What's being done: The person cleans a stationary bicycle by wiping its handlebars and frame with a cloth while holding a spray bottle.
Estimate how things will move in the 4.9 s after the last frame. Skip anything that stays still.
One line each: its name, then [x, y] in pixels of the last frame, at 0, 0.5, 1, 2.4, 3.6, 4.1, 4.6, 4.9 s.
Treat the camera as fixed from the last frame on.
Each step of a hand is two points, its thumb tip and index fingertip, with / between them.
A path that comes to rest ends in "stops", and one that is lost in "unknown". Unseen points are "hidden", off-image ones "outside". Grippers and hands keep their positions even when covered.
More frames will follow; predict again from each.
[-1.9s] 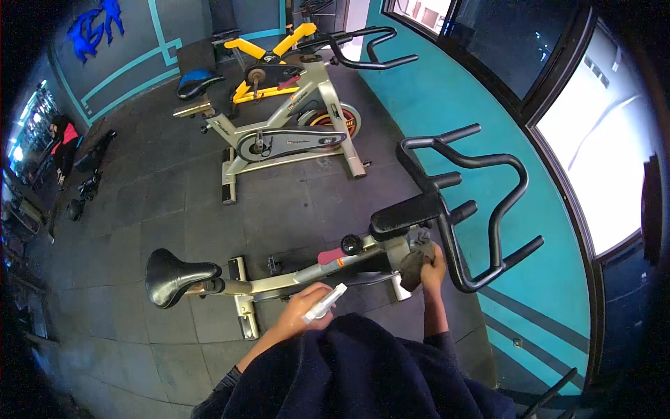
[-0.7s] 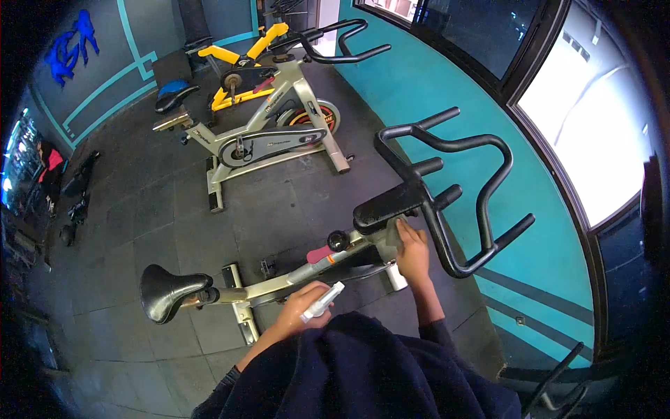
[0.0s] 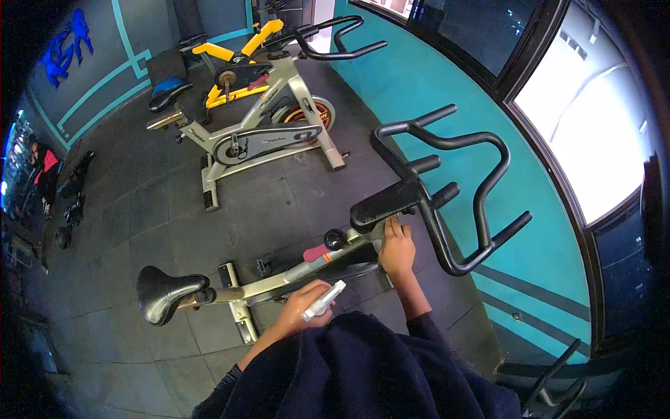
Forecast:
clear spray bottle with white trigger head: [322, 302] [317, 301] [310, 313] [263, 319] [242, 250] [239, 250] [233, 254] [235, 249]
olive-grey cleaning cloth: [381, 236] [345, 250] [345, 237] [387, 312] [330, 228] [336, 225] [330, 230] [338, 227]
left hand: [328, 309]/[333, 293] [323, 306]/[326, 289] [316, 320]/[317, 303] [269, 329]/[279, 315] [247, 261]/[258, 252] [243, 260]/[252, 254] [235, 266]/[245, 258] [239, 261]/[248, 253]
right hand: [385, 239]/[388, 218] [349, 265]/[339, 240] [353, 242]/[348, 221] [421, 319]/[408, 300] [324, 224]/[332, 228] [323, 222]/[331, 228] [321, 242]/[326, 228] [323, 228]/[331, 228]

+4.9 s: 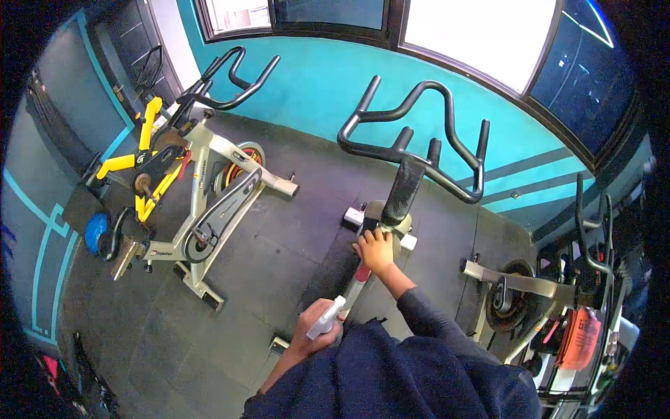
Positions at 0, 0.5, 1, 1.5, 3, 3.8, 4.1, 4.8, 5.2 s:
clear spray bottle with white trigger head: [326, 319] [318, 326] [327, 320] [322, 328] [323, 315] [322, 320] [315, 329] [329, 323] [327, 321]
olive-grey cleaning cloth: [367, 236] [366, 240] [369, 234] [364, 242] [488, 211] [415, 181] [408, 178] [391, 206] [411, 208]
right hand: [357, 246]/[362, 241] [360, 252]/[363, 242] [353, 241]/[364, 239] [366, 255]/[365, 240] [506, 212]/[494, 197] [380, 169]/[399, 143] [385, 184]/[397, 157] [401, 192]/[413, 177] [427, 179]/[422, 173]

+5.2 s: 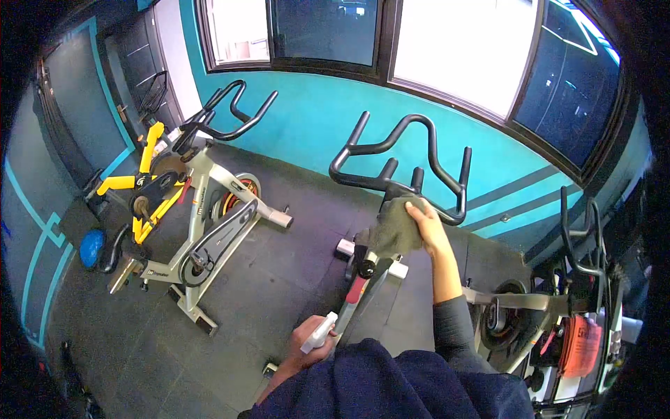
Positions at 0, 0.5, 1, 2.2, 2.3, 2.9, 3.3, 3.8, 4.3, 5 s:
clear spray bottle with white trigger head: [319, 334] [326, 335] [322, 331] [337, 336] [339, 337] [351, 338] [355, 330] [353, 340] [357, 336] [428, 387]
olive-grey cleaning cloth: [395, 228] [434, 183] [394, 204] [394, 212] [398, 207] [383, 239] [391, 206] [385, 218] [387, 208] [467, 365]
left hand: [330, 339]/[331, 328] [337, 340]/[338, 329] [333, 334]/[333, 323] [348, 339]/[352, 329] [350, 340]/[354, 330] [361, 341]/[367, 332] [365, 332]/[371, 324] [364, 342]/[370, 332] [367, 337]/[376, 324] [428, 390]/[457, 373]
right hand: [408, 202]/[404, 198] [415, 203]/[418, 190] [373, 222]/[380, 198] [372, 222]/[379, 200] [372, 211]/[379, 189] [370, 253]/[374, 230] [375, 214]/[382, 199] [369, 233]/[384, 211] [374, 219]/[382, 203] [483, 365]/[472, 352]

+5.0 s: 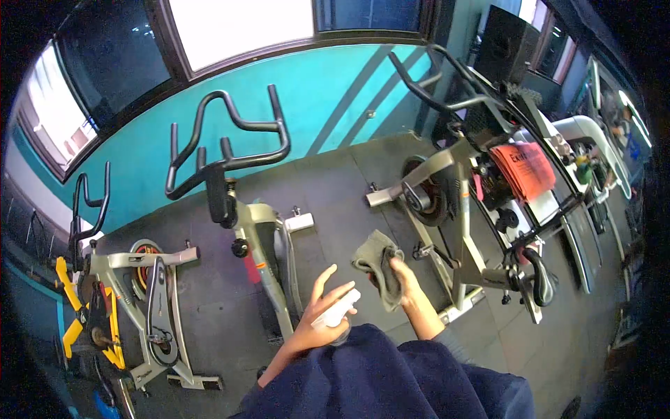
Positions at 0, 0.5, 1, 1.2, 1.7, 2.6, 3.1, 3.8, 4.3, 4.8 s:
clear spray bottle with white trigger head: [336, 314] [402, 343] [432, 386] [436, 394] [418, 396] [413, 403] [388, 407] [374, 406] [344, 372] [274, 293]
olive-grey cleaning cloth: [378, 266] [438, 329] [465, 366] [461, 382] [477, 383] [459, 368] [421, 380] [450, 344] [455, 318] [397, 251]
left hand: [344, 316]/[353, 285] [406, 348]/[428, 324] [436, 390]/[453, 372] [439, 398]/[457, 384] [422, 400]/[438, 385] [425, 401]/[436, 387] [397, 406]/[403, 399] [390, 401]/[385, 388] [351, 357]/[335, 329] [281, 272]/[257, 248]
right hand: [392, 257]/[377, 251] [446, 327]/[432, 314] [458, 373]/[464, 339] [453, 385]/[452, 364] [479, 366]/[474, 362] [441, 368]/[436, 349] [399, 394]/[394, 377] [433, 350]/[440, 327] [429, 326]/[439, 293] [372, 251]/[373, 223]

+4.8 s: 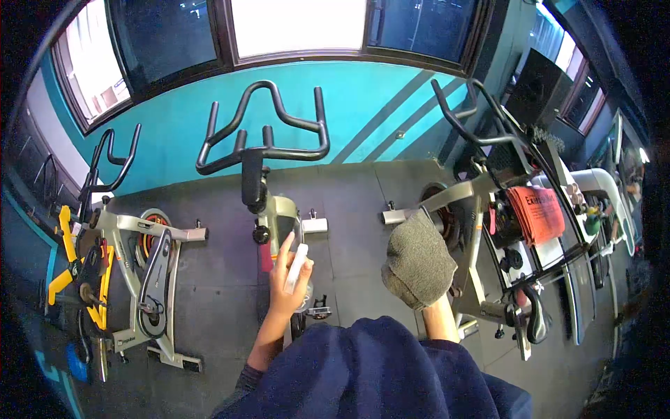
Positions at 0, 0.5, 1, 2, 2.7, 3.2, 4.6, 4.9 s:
clear spray bottle with white trigger head: [298, 280] [260, 234] [263, 211] [270, 198] [271, 284] [297, 320] [331, 395] [317, 391]
olive-grey cleaning cloth: [419, 261] [365, 226] [365, 205] [304, 151] [298, 153] [290, 204] [363, 263] [355, 349]
left hand: [310, 261]/[291, 235] [263, 209]/[250, 192] [265, 183]/[254, 172] [274, 180]/[273, 169] [283, 272]/[272, 251] [308, 316]/[298, 296] [348, 388]/[340, 376] [324, 383]/[306, 372]
right hand: [396, 258]/[402, 231] [342, 225]/[345, 212] [346, 203]/[347, 191] [287, 167]/[288, 143] [307, 160]/[292, 145] [296, 196]/[283, 184] [375, 265]/[364, 251] [349, 347]/[332, 333]

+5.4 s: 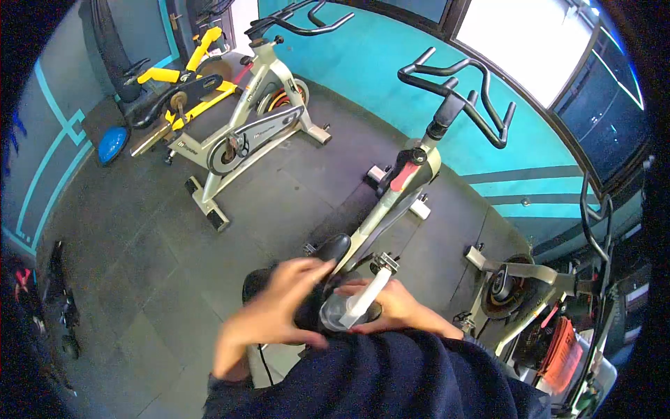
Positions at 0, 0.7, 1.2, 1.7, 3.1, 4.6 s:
clear spray bottle with white trigger head: [354, 302] [354, 297] [367, 315] [404, 325] [481, 134] [471, 120]
olive-grey cleaning cloth: [373, 310] [379, 304] [396, 320] [428, 332] [519, 164] [470, 95]
left hand: [328, 343]/[330, 264] [248, 338]/[248, 338] [260, 372]/[241, 371] [342, 381]/[342, 334] [485, 137]/[484, 112] [473, 117]/[471, 103]
right hand: [354, 332]/[339, 287] [355, 329]/[346, 263] [372, 346]/[357, 280] [401, 357]/[397, 292] [530, 148]/[523, 146] [474, 106]/[471, 95]

